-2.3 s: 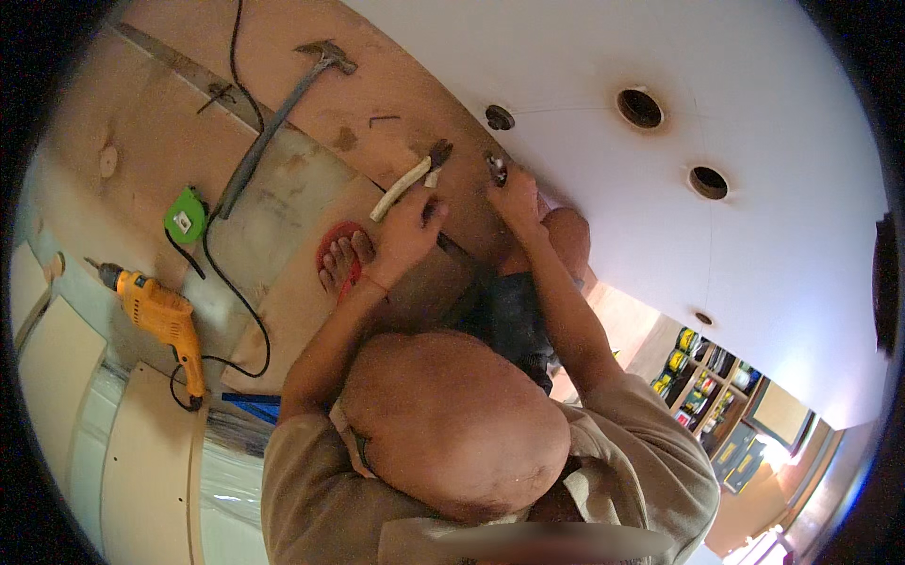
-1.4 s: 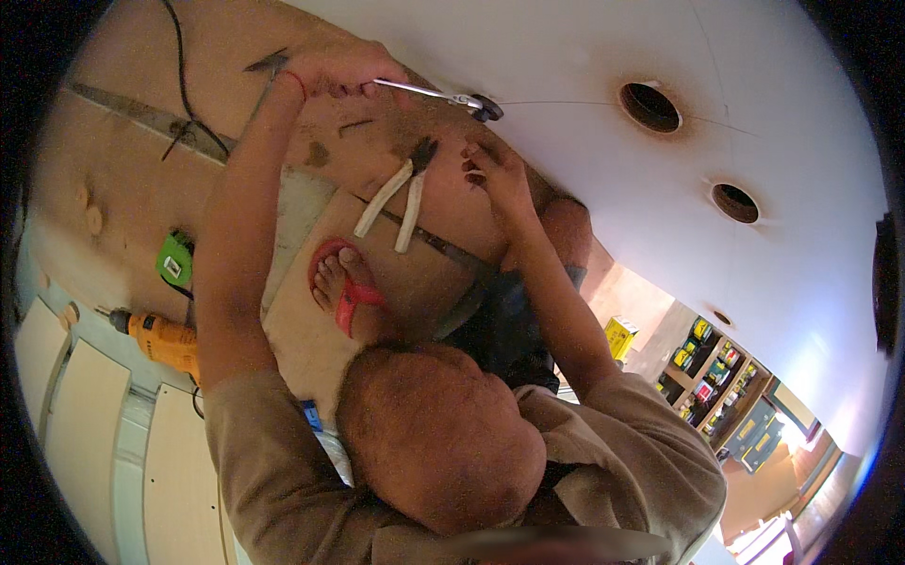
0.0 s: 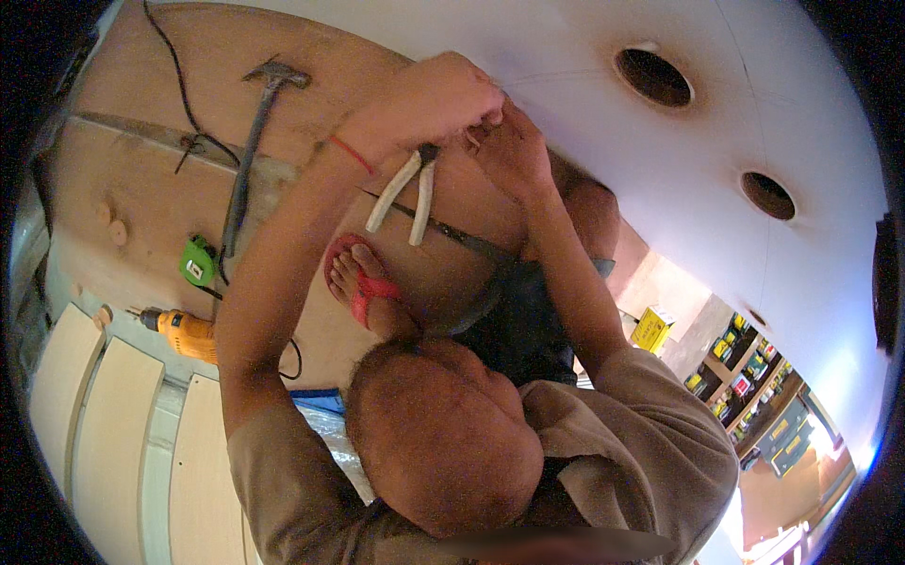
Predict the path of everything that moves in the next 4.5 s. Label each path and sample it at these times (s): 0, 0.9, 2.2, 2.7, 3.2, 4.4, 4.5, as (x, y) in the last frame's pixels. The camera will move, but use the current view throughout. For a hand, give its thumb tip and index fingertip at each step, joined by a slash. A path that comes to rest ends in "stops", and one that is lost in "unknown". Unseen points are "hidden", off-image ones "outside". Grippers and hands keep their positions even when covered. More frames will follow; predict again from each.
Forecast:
silver adjustable wrench: hidden hidden (423, 89) (509, 118) (523, 131) (510, 131) (517, 125)
left hand: (491, 109)/(490, 119) (583, 139)/(562, 146) (345, 33)/(363, 44) (633, 191)/(606, 184) (602, 203)/(590, 192) (514, 169)/(507, 159) (494, 137)/(487, 131)
right hand: (496, 108)/(472, 95) (498, 111)/(473, 106) (469, 99)/(475, 103) (491, 129)/(490, 122) (524, 257)/(514, 244) (507, 138)/(516, 127) (512, 135)/(519, 130)

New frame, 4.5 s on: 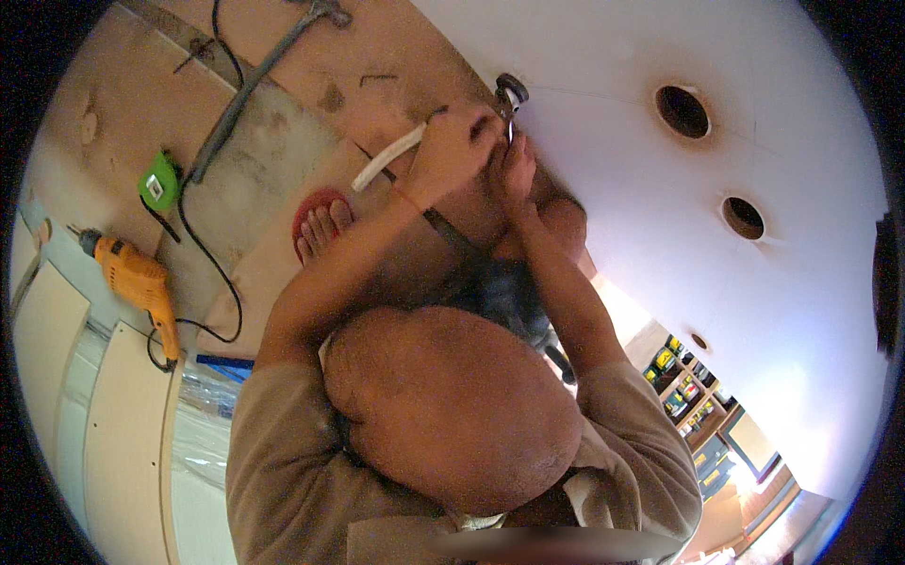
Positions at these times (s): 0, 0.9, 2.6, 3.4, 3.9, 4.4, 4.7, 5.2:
silver adjustable wrench: (509, 130) (497, 137) (531, 134) (537, 120) (526, 139) (546, 108) (545, 120) (537, 133)
left hand: (503, 128)/(495, 122) (479, 139)/(469, 133) (490, 76)/(496, 103) (491, 80)/(490, 100) (478, 78)/(486, 93) (473, 79)/(479, 95) (471, 79)/(476, 92) (461, 72)/(472, 91)
right hand: (503, 137)/(508, 134) (498, 168)/(506, 152) (529, 154)/(536, 155) (547, 143)/(559, 150) (522, 153)/(530, 157) (557, 128)/(571, 130) (553, 142)/(561, 145) (531, 153)/(540, 157)

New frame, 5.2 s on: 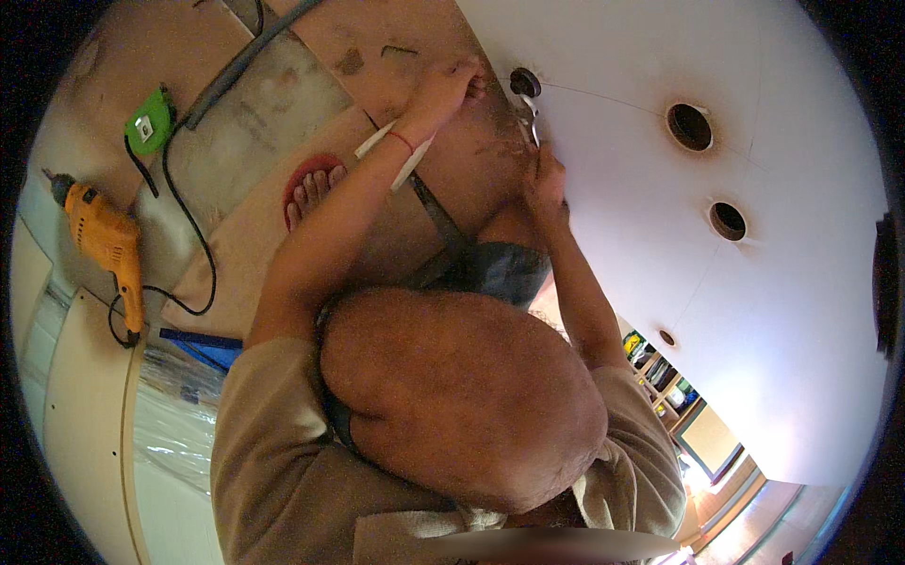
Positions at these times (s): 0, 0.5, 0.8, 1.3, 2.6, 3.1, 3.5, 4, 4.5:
silver adjustable wrench: (533, 129) (544, 101) (542, 115) (533, 122) (547, 118) (525, 144) (489, 145) (457, 67) (471, 66)
left hand: (478, 59)/(483, 80) (467, 65)/(472, 80) (470, 65)/(473, 79) (472, 67)/(476, 82) (481, 77)/(479, 88) (468, 76)/(470, 93) (469, 97)/(457, 103) (466, 63)/(434, 83) (477, 73)/(445, 58)
right hand: (526, 146)/(532, 151) (558, 119)/(566, 116) (547, 139)/(556, 143) (527, 141)/(532, 147) (554, 139)/(560, 144) (525, 156)/(532, 160) (481, 173)/(490, 152) (489, 119)/(484, 110) (511, 90)/(494, 74)

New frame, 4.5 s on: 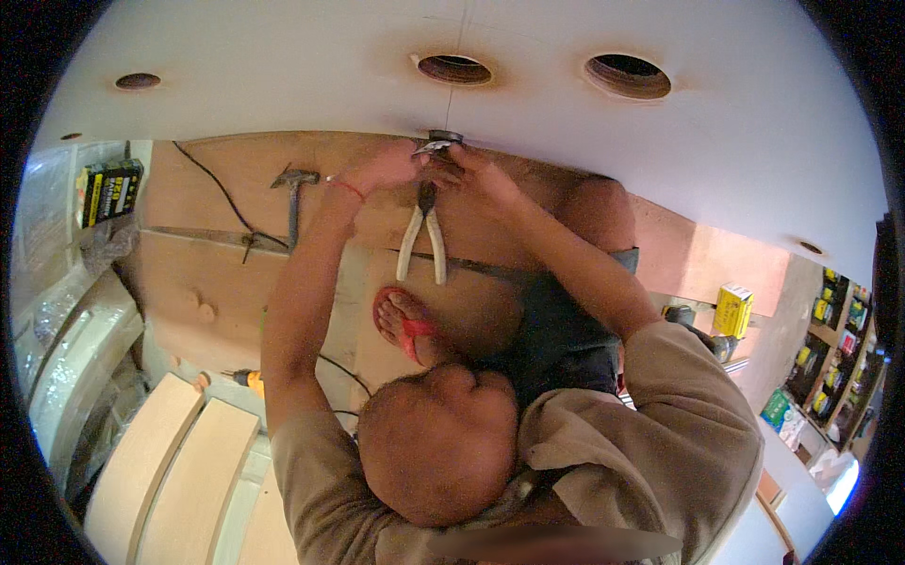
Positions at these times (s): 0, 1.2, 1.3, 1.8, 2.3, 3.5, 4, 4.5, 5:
silver adjustable wrench: (424, 150) hidden hidden (376, 151) (395, 144) hidden (494, 151) (508, 153) (510, 163)
round black fitting with bolt head: (445, 137) (454, 139) (455, 139) (439, 137) (444, 136) hidden (433, 145) (425, 145) (446, 137)
left hand: (428, 154)/(407, 160) (460, 151)/(442, 149) (430, 151)/(412, 150) (346, 146)/(338, 163) (382, 138)/(359, 151) (472, 159)/(451, 158) (538, 179)/(537, 159) (446, 172)/(442, 168) (441, 165)/(440, 165)
right hand: (450, 148)/(432, 147) (467, 147)/(440, 145) (459, 163)/(438, 156) (446, 155)/(432, 154) (455, 161)/(446, 158) (461, 166)/(448, 158) (546, 156)/(527, 157) (530, 167)/(537, 161) (511, 186)/(514, 174)

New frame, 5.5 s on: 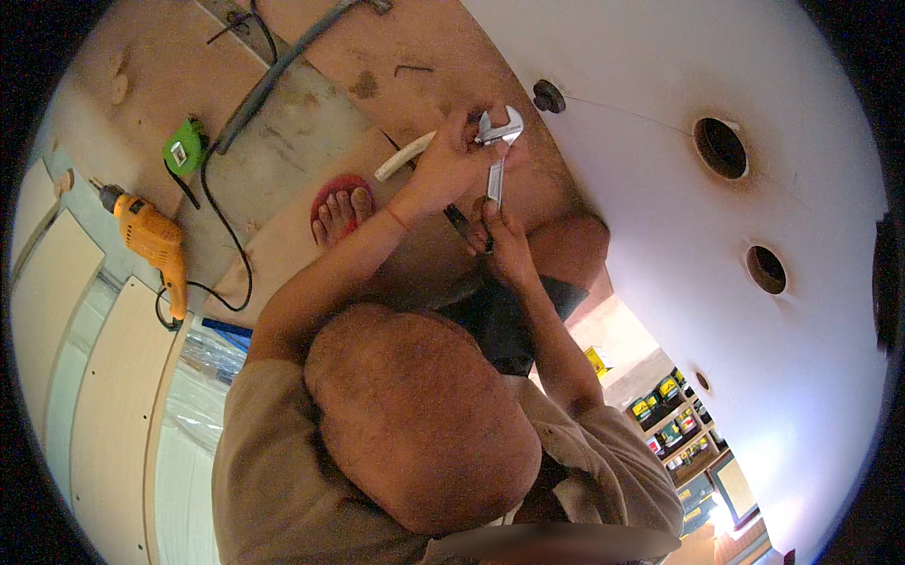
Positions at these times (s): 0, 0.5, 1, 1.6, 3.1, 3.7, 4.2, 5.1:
silver adjustable wrench: (496, 172) (498, 167) (565, 168) (581, 141) (571, 149) (539, 170) (598, 116) (550, 86)
left hand: (500, 137)/(495, 111) (504, 125)/(507, 141) (504, 111)/(517, 134) (496, 113)/(507, 132) (511, 131)/(508, 128) (501, 126)/(504, 135) (489, 113)/(497, 126) (484, 117)/(493, 126)
right hand: (485, 207)/(469, 218) (487, 200)/(473, 217) (566, 200)/(574, 204) (588, 164)/(599, 170) (566, 172)/(573, 169) (568, 205)/(573, 191) (636, 148)/(629, 125) (566, 76)/(573, 76)

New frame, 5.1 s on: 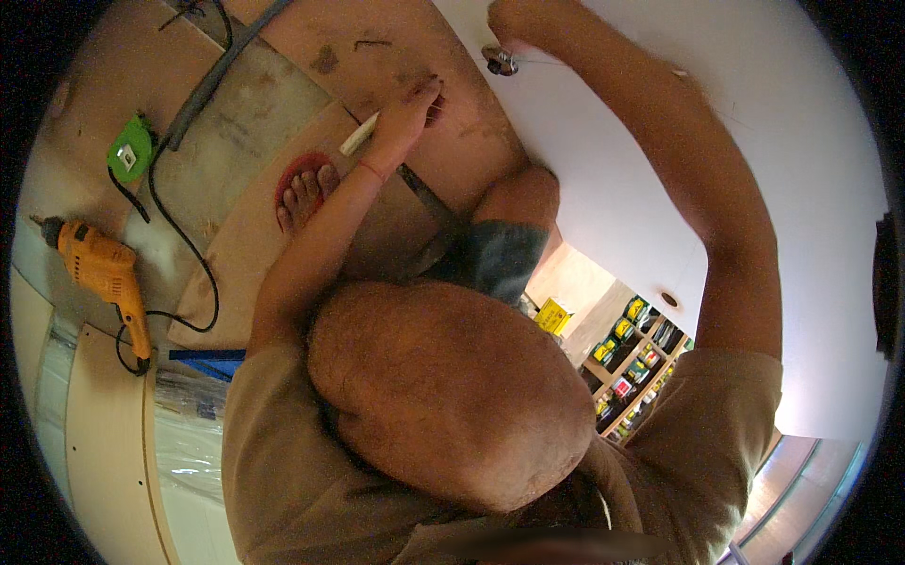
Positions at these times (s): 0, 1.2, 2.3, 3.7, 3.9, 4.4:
silver adjustable wrench: (502, 51) (497, 106) (495, 107) (511, 111) (508, 110) (498, 105)
round black fitting with bolt head: (501, 61) (488, 63) (482, 62) (494, 64) (495, 66) (488, 62)
left hand: (436, 85)/(444, 94) (501, 73)/(476, 78) (506, 67)/(472, 77) (514, 70)/(487, 81) (516, 73)/(486, 82) (509, 66)/(479, 72)
right hand: (517, 41)/(522, 41) (491, 122)/(495, 125) (494, 132)/(499, 128) (512, 130)/(506, 133) (510, 127)/(500, 131) (500, 125)/(494, 131)

